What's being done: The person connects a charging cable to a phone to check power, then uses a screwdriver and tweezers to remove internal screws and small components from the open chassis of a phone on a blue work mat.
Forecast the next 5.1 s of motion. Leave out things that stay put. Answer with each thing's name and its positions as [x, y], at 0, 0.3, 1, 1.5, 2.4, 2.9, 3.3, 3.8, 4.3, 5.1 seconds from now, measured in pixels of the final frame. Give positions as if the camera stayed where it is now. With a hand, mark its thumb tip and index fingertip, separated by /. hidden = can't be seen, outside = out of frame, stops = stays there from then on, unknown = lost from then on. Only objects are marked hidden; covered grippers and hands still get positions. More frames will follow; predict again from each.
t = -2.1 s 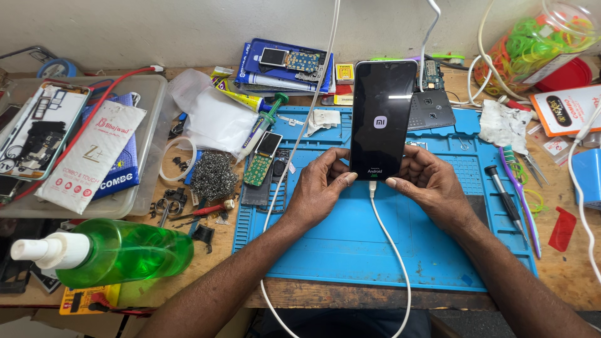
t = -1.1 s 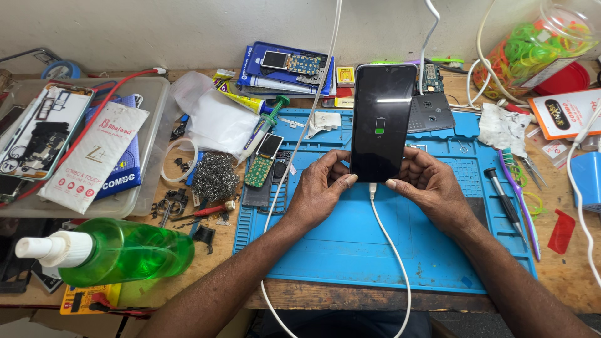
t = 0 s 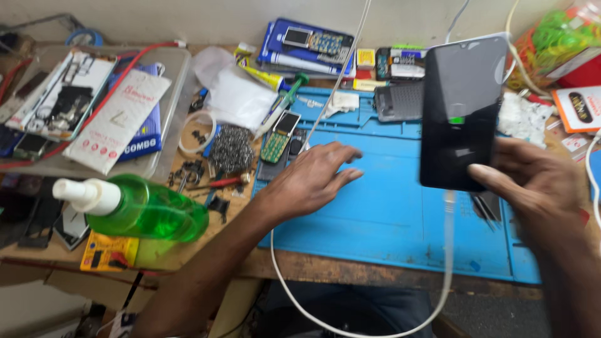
black smartphone with open back: [462, 115] [428, 170] [381, 189] [375, 191] stops
black and silver precision screwdriver: [527, 188] [527, 188] [527, 188] [527, 193] [471, 99] [471, 102] [396, 145] [390, 153] [396, 150] [392, 156]
white charging cable: [385, 335] [368, 325] [371, 322] [369, 306] stops
left hand: [357, 175]/[355, 158] [304, 229]/[304, 188] [342, 214]/[339, 163] [355, 181]/[364, 126] [357, 142]/[360, 112] [345, 140]/[346, 133] [339, 156]/[339, 153] [338, 159]/[338, 157] [352, 163]/[351, 157] [343, 154]/[336, 151]
right hand: [478, 173]/[478, 146] [465, 218]/[462, 193] [433, 231]/[411, 206] [524, 191]/[540, 189] [451, 111]/[476, 95] [453, 114]/[477, 99] [395, 158]/[412, 139] [393, 165]/[406, 148] [399, 160]/[416, 143] [392, 168]/[403, 151]

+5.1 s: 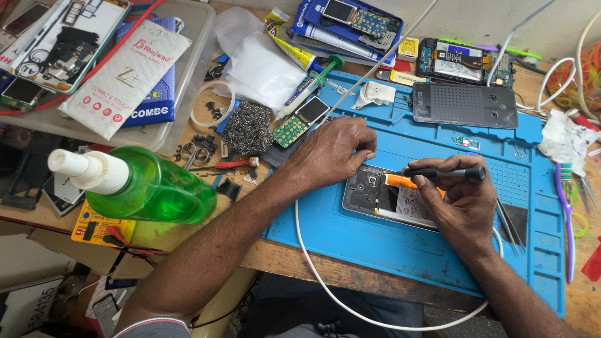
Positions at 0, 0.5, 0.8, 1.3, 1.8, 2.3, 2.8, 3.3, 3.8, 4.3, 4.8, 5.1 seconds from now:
black smartphone with open back: [394, 197] [394, 197] [394, 197] [394, 197] [394, 197] [394, 197] [397, 198] [395, 199] [397, 201] [405, 198] [408, 199] [411, 198]
black and silver precision screwdriver: [439, 174] [453, 165] [454, 155] [454, 155] [458, 170] [454, 171] [446, 178] [427, 177] [405, 161] [412, 160] [412, 160] [422, 158]
left hand: [372, 158]/[364, 154] [382, 166]/[379, 161] [373, 158]/[366, 154] [395, 172]/[396, 165] [393, 172]/[382, 168] [392, 173]/[382, 168] [369, 172]/[371, 159] [368, 182]/[369, 168] [339, 219]/[360, 165] [351, 221]/[366, 166] stops
right hand: [423, 181]/[441, 166] [439, 171]/[463, 155] [443, 159]/[463, 146] [452, 155]/[465, 143] [439, 176]/[467, 162] [436, 176]/[462, 162] [424, 184]/[473, 146] [410, 183]/[449, 149] [401, 175]/[402, 130] [412, 168]/[413, 131] [411, 165]/[410, 126] [410, 158]/[428, 121]

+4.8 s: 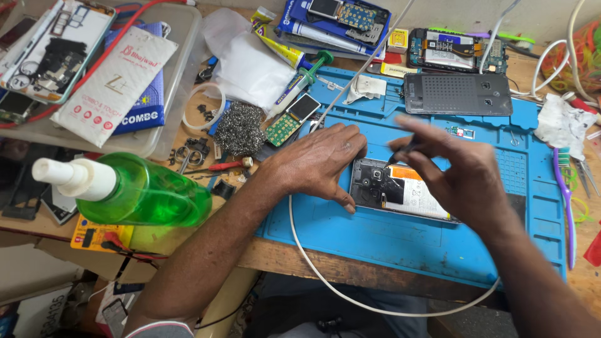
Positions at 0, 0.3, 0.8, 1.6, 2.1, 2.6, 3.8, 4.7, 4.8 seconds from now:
black and silver precision screwdriver: [404, 152] [414, 150] [413, 149] [411, 135] [409, 137] [407, 140] [406, 142] [375, 146] [376, 146]
left hand: [347, 214]/[356, 158] [348, 216]/[357, 157] [347, 214]/[353, 159] [345, 217]/[352, 159] [346, 217]/[353, 158] [346, 216]/[354, 157] [358, 151]/[352, 149] [349, 215]/[357, 155] [348, 214]/[355, 150]
right hand: [403, 157]/[399, 117] [402, 150]/[417, 111] [407, 155]/[414, 117] [407, 138]/[430, 101] [406, 140]/[430, 101] [403, 143]/[424, 106] [400, 146]/[424, 110] [383, 153]/[373, 120] [369, 143]/[372, 107]

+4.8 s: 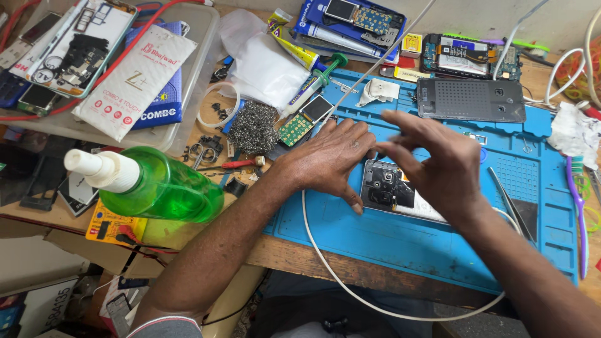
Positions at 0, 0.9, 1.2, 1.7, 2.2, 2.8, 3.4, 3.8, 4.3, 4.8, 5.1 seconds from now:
black smartphone with open back: [408, 192] [408, 194] [416, 191] [428, 195] [430, 194] [423, 191] stops
black and silver precision screwdriver: [387, 147] [393, 145] [391, 144] [593, 113] [543, 128] [555, 154] [544, 216] stops
right hand: [379, 145]/[385, 109] [384, 145]/[396, 109] [387, 150]/[387, 109] [573, 110]/outside [533, 126]/[582, 95] [543, 153]/outside [529, 216]/[590, 203] [525, 217]/[586, 203] stops

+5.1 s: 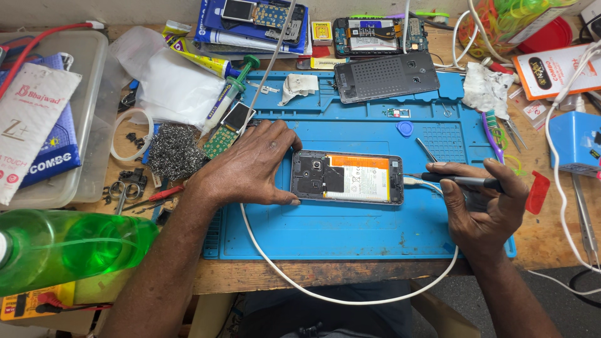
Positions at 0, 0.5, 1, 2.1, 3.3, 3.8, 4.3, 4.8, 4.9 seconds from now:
black and silver precision screwdriver: [454, 179] [454, 180] [453, 180] [435, 159] [437, 160] [431, 161] [460, 95] [450, 97] [457, 98]
right hand: [444, 182]/[484, 161] [443, 182]/[484, 162] [443, 182]/[482, 161] [417, 163]/[447, 125] [422, 166]/[443, 130] [421, 163]/[442, 127] [449, 93]/[488, 61] [439, 98]/[474, 68] [448, 99]/[485, 67]

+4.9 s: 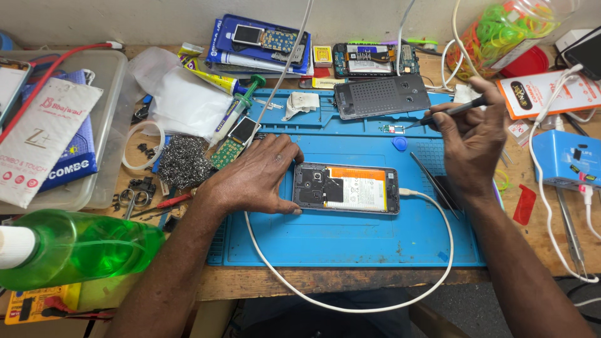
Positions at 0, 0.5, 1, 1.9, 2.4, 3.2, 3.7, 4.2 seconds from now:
black and silver precision screwdriver: [447, 113] [449, 175] [446, 174] [448, 174] [448, 174] [434, 181] [428, 173] [427, 174]
right hand: [439, 114]/[471, 85] [445, 171]/[478, 143] [441, 169]/[471, 142] [443, 171]/[474, 142] [443, 170]/[475, 141] [418, 182]/[436, 156] [424, 180]/[440, 150] [417, 180]/[437, 149]

